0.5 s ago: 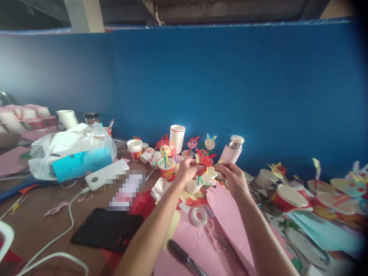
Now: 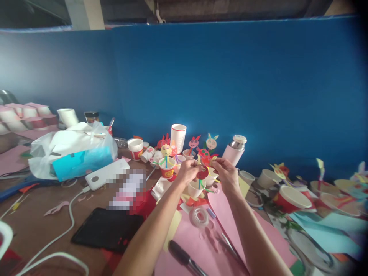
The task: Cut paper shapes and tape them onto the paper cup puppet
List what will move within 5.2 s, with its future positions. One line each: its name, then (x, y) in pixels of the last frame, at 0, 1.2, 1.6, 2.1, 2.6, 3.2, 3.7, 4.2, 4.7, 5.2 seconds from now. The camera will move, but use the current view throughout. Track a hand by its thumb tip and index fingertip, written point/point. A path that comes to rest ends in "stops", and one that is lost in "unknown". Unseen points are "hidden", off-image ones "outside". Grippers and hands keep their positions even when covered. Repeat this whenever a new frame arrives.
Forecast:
right hand: (213, 160)/(214, 161) (208, 162)/(210, 163) (208, 163)/(210, 164) (206, 166)/(212, 160) (207, 166)/(213, 160) (212, 166)/(212, 162) (209, 168)/(208, 169) (209, 168)/(207, 169) (211, 168)/(209, 169) (212, 168)/(209, 168)

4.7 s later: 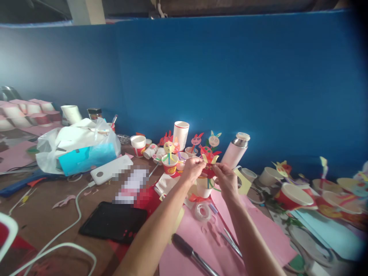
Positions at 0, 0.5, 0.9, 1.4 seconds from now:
right hand: (214, 164)/(212, 166) (215, 164)/(211, 165) (225, 167)/(220, 165) (228, 188)/(224, 185)

